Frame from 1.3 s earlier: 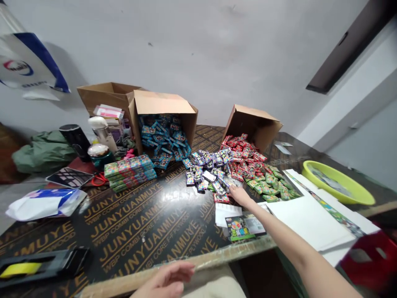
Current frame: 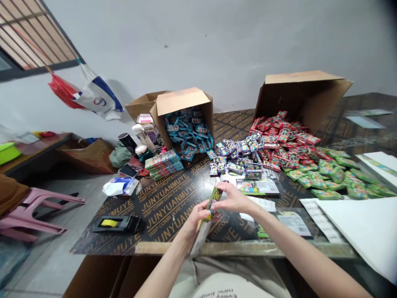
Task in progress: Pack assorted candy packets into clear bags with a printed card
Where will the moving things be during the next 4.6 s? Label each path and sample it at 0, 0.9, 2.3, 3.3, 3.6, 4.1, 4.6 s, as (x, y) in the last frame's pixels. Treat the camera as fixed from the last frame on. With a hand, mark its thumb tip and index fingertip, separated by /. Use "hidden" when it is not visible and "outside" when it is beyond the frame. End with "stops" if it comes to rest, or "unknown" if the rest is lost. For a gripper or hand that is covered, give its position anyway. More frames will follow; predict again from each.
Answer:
clear bag with printed card: (207, 219) (206, 207) (221, 215) (204, 212) (210, 206) (196, 211) (195, 219)
blue candy packet: hidden hidden hidden hidden (184, 149) (198, 179) (201, 198)
blue candy packet: hidden hidden hidden hidden hidden (202, 173) (210, 181)
blue candy packet: hidden hidden hidden hidden hidden (194, 176) (203, 185)
left hand: (212, 212)/(220, 202) (205, 202)/(203, 209) (220, 198)/(218, 198) (192, 210)/(188, 199) (210, 208)/(213, 199) (202, 216)/(198, 197) (201, 195)/(204, 198)
right hand: (212, 206)/(217, 201) (212, 209)/(210, 205) (225, 196)/(224, 196) (195, 185)/(195, 173) (182, 161)/(177, 150) (197, 178)/(192, 172) (206, 214)/(202, 185)

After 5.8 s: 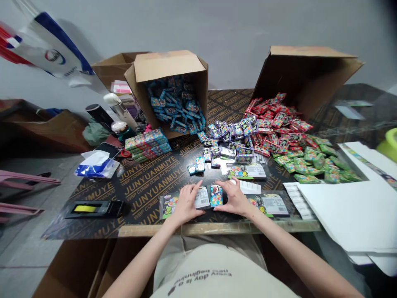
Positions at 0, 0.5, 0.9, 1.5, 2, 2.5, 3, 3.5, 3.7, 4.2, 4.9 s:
clear bag with printed card: (185, 203) (184, 199) (186, 201) (185, 200) (177, 202) (186, 200) (186, 194) (180, 196) (180, 196) (182, 196) (196, 197)
purple candy packet: hidden (215, 161) (214, 160) (211, 156) (207, 192) (210, 195) hidden hidden hidden hidden hidden
red candy packet: hidden hidden hidden hidden hidden hidden (259, 150) (254, 146) (209, 185) (217, 184) (218, 191)
left hand: (203, 212)/(203, 182) (203, 210)/(199, 177) (200, 211)/(210, 188) (208, 202)/(204, 179) (205, 184)/(206, 188) (194, 209)/(196, 180) (194, 203)/(197, 180) (209, 189)/(204, 173) (209, 178)/(214, 176) (199, 204)/(197, 179) (202, 203)/(200, 177)
right hand: (216, 210)/(215, 184) (214, 208)/(211, 178) (215, 166)/(211, 159) (212, 157)/(210, 154) (211, 204)/(208, 178) (211, 208)/(207, 183) (248, 157)/(247, 147) (249, 152)/(249, 144) (214, 187)/(210, 175) (218, 195)/(215, 174) (220, 204)/(213, 178)

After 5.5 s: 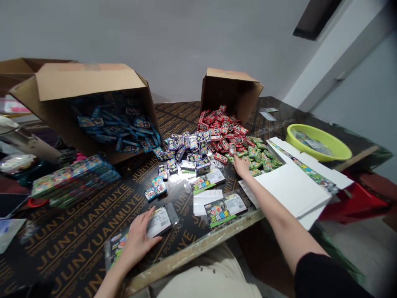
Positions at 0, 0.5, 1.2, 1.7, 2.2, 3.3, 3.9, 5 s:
clear bag with printed card: (141, 234) (133, 242) (133, 242) (133, 242) (138, 238) (167, 222) (171, 225) (178, 221)
green candy packet: (239, 160) (197, 177) (163, 218) (165, 212) (179, 202) hidden hidden hidden
left hand: (159, 233)/(155, 207) (168, 203)/(170, 198) (161, 218)/(162, 220) (167, 219)/(167, 217) (164, 237)/(158, 211) (155, 212)/(155, 203) (159, 204)/(158, 201) (168, 205)/(177, 202)
right hand: (233, 162)/(234, 157) (209, 177)/(211, 171) (172, 226)/(171, 196) (170, 228)/(167, 201) (181, 216)/(180, 195) (170, 189)/(172, 186) (175, 195)/(174, 192) (216, 188)/(215, 188)

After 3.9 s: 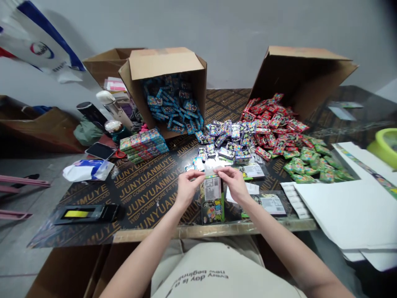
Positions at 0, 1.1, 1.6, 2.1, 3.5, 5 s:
left hand: (205, 177)/(204, 174) (212, 180)/(219, 180) (212, 180)/(214, 182) (213, 183)/(213, 184) (201, 181)/(200, 172) (208, 188)/(216, 188)
right hand: (219, 173)/(218, 171) (254, 180)/(253, 180) (251, 180)/(251, 183) (215, 176)/(218, 179) (246, 175)/(249, 168) (224, 169)/(225, 170)

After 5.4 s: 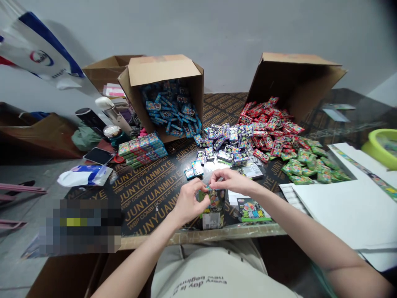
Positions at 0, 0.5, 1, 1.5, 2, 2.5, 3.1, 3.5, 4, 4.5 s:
clear bag with printed card: (212, 208) (211, 205) (152, 176) (137, 166) (148, 170) stops
clear bag with printed card: (247, 171) (247, 171) (240, 173) (243, 166) (207, 184) (186, 209) (190, 217) (195, 209) (201, 195) (205, 203)
left hand: (209, 195)/(208, 196) (206, 199)/(204, 193) (139, 172)/(141, 172) (145, 170)/(143, 162) (191, 189)/(178, 165) (200, 206)/(209, 199) (200, 202)/(207, 201) (198, 197)/(198, 207) (206, 204)/(208, 199) (198, 185)/(201, 185)
right hand: (210, 187)/(214, 188) (224, 175)/(220, 168) (248, 179)/(238, 172) (253, 175)/(249, 166) (216, 186)/(210, 172) (199, 191)/(202, 175) (203, 202)/(198, 186) (205, 184)/(204, 187) (209, 190)/(208, 179) (216, 181)/(211, 181)

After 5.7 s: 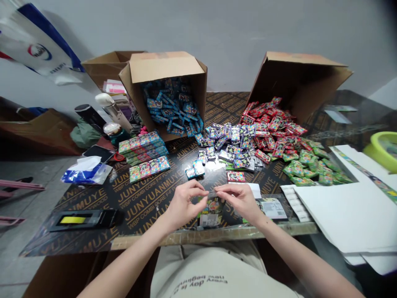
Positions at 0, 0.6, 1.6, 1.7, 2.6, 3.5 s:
clear bag with printed card: (210, 213) (187, 198) (178, 205) (178, 206) (185, 200) (190, 197)
blue candy packet: (198, 168) (198, 168) (212, 195) (212, 196) (209, 194) hidden
purple candy packet: hidden (210, 153) (210, 153) (210, 153) (210, 153) (221, 190)
left hand: (207, 197)/(210, 195) (166, 188)/(164, 186) (199, 217)/(198, 191) (191, 222)/(196, 193) (198, 208)/(195, 181) (206, 205)/(206, 175)
right hand: (219, 194)/(215, 192) (204, 200)/(204, 184) (213, 206)/(210, 185) (213, 209)/(210, 187) (212, 210)/(212, 186) (225, 202)/(220, 179)

